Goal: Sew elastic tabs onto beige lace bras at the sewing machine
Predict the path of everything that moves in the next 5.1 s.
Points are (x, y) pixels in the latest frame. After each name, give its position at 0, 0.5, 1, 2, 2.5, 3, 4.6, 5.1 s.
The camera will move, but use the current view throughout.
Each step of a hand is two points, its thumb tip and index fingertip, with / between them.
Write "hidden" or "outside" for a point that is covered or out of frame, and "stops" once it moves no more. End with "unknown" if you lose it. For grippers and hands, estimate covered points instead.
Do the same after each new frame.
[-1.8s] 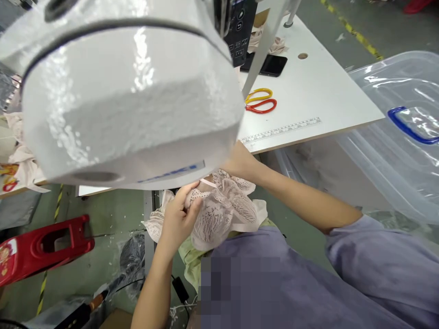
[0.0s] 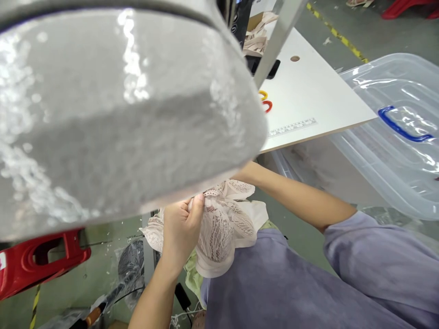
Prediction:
beige lace bra: (224, 227) (225, 220) (222, 220) (238, 211) (237, 209) (238, 207) (213, 216) (220, 215)
left hand: (201, 193)/(207, 189) (198, 199)/(203, 191) (193, 201)/(198, 194) (225, 211)/(211, 191) (222, 206)/(213, 186) (220, 204)/(215, 185) (184, 195)/(183, 206) (191, 192)/(182, 190)
right hand: (196, 162)/(189, 157) (196, 161)/(196, 159) (194, 161)/(192, 157) (200, 160)/(199, 159) (202, 157)/(194, 156) (199, 155)/(196, 155) (197, 159)/(194, 158) (201, 156)/(200, 153)

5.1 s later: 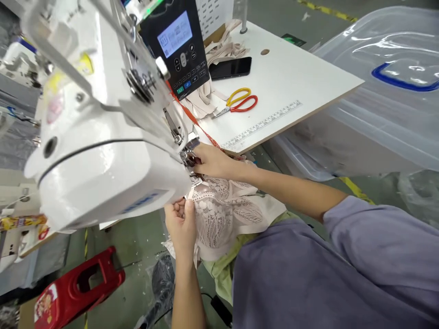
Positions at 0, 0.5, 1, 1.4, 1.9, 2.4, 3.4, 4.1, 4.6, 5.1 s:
beige lace bra: (219, 215) (274, 245) (281, 244) (277, 240) (272, 240) (245, 221) (291, 212) (248, 228) (233, 206) (236, 242)
beige elastic strap: (196, 182) (228, 196) (236, 196) (231, 198) (228, 198) (275, 213) (280, 159) (340, 133) (237, 182) (227, 227)
left hand: (189, 199)/(183, 199) (250, 230)/(253, 224) (255, 223)/(258, 223) (248, 223)/(255, 225) (247, 223)/(251, 225) (221, 221)/(223, 225) (276, 232)/(266, 223) (221, 239)/(222, 247) (201, 214)/(197, 208) (224, 233)/(227, 236)
right hand: (192, 166)/(190, 164) (223, 189)/(232, 190) (231, 193)/(242, 192) (225, 194)/(234, 194) (222, 194)/(229, 194) (258, 247)/(253, 241) (295, 160)/(311, 164) (362, 85)/(380, 92) (240, 184)/(245, 179) (230, 233)/(226, 230)

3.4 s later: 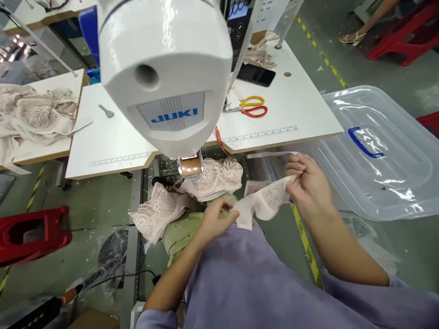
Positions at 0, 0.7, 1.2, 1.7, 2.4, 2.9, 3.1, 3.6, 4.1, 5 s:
beige lace bra: (264, 201) (223, 210) (219, 186) (214, 213) (202, 221) (211, 225) (205, 217) (204, 216) (213, 202) (212, 204)
beige elastic strap: (274, 154) (319, 155) (232, 165) (209, 199) (197, 196) (199, 201) (199, 198) (199, 198) (208, 185) (204, 188)
left hand: (246, 216)/(239, 209) (196, 214)/(193, 222) (186, 186)/(184, 181) (205, 203)/(207, 207) (195, 204)/(199, 205) (193, 206)/(195, 213) (196, 199)/(198, 202) (196, 194)/(197, 200) (199, 194)/(202, 193) (200, 189)/(202, 195)
right hand: (287, 157)/(295, 166) (349, 123)/(359, 131) (234, 167)/(239, 164) (210, 205)/(207, 202) (205, 215)/(203, 219) (203, 214)/(203, 219) (203, 206)/(199, 210) (203, 203)/(198, 205) (207, 185)/(208, 191) (207, 188)/(204, 190)

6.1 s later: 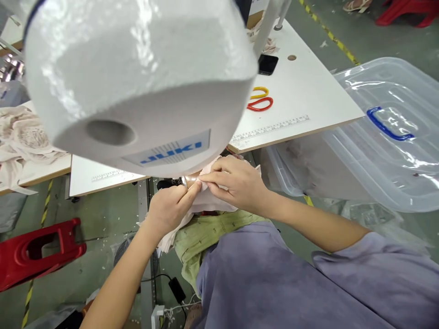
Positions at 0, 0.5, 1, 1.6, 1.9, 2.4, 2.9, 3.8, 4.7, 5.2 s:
beige lace bra: (213, 198) (219, 195) (220, 189) (226, 186) (222, 187) (217, 189) (193, 241) (207, 228) (235, 215) (228, 224)
red and yellow scissors: (257, 100) (257, 100) (257, 100) (257, 100) (257, 100) (257, 100) (257, 100) (257, 100) (262, 162) (266, 202)
beige elastic strap: (203, 181) hidden hidden hidden hidden hidden (176, 213) (189, 208) (203, 205) (201, 215)
left hand: (183, 194)/(198, 184) (189, 192)/(196, 178) (187, 188)/(195, 181) (192, 188)/(197, 177) (192, 189)/(193, 176) (185, 192)/(183, 188) (173, 222)/(180, 222) (187, 212)/(193, 210) (203, 204)/(206, 210) (196, 208)/(202, 214)
right hand: (210, 180)/(201, 179) (211, 171)/(200, 165) (205, 164)/(192, 161) (210, 162)/(198, 160) (210, 164)/(200, 159) (214, 172)/(210, 165) (184, 230)/(179, 220) (192, 212)/(189, 203) unknown

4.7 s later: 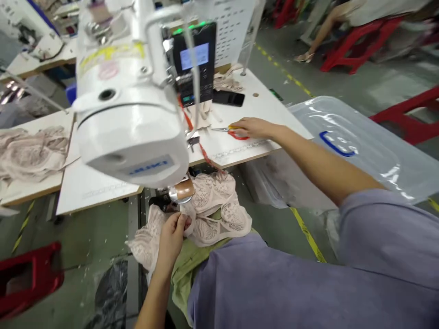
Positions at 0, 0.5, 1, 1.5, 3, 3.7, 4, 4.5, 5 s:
beige lace bra: (216, 224) (208, 231) (198, 236) (195, 235) (211, 233) (203, 197) (203, 197) (202, 197) (199, 199)
red and yellow scissors: (234, 177) (240, 207) (204, 222) (209, 226) (229, 123) stops
beige elastic strap: (188, 216) (186, 224) (185, 222) (182, 220) (203, 206) hidden hidden hidden hidden
left hand: (187, 214)/(191, 221) (181, 218)/(187, 223) (182, 220)/(189, 225) (180, 214)/(184, 221) (203, 216)/(201, 227) (181, 198)/(182, 189) (180, 196)/(182, 189) (180, 196)/(182, 190) (175, 199)/(177, 193)

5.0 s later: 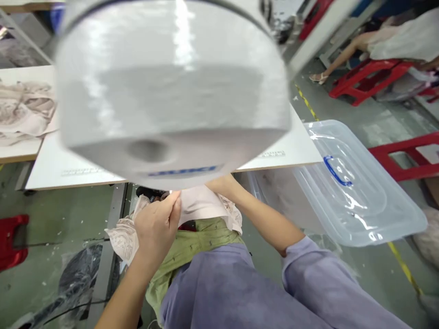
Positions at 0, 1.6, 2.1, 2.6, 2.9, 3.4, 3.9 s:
beige lace bra: (204, 205) (202, 233) (209, 250) (203, 242) (268, 248) (242, 249) (211, 235)
beige elastic strap: hidden (212, 202) (240, 255) hidden hidden hidden hidden
beige elastic strap: hidden hidden hidden hidden hidden (220, 110) (232, 185)
left hand: (176, 199)/(178, 192) (186, 224)/(183, 212) (194, 241)/(197, 240) (161, 237)/(165, 244) (211, 219)/(199, 211) (233, 229)/(224, 242) (198, 214)/(190, 231)
right hand: (188, 167)/(186, 166) (205, 213)/(203, 210) unknown

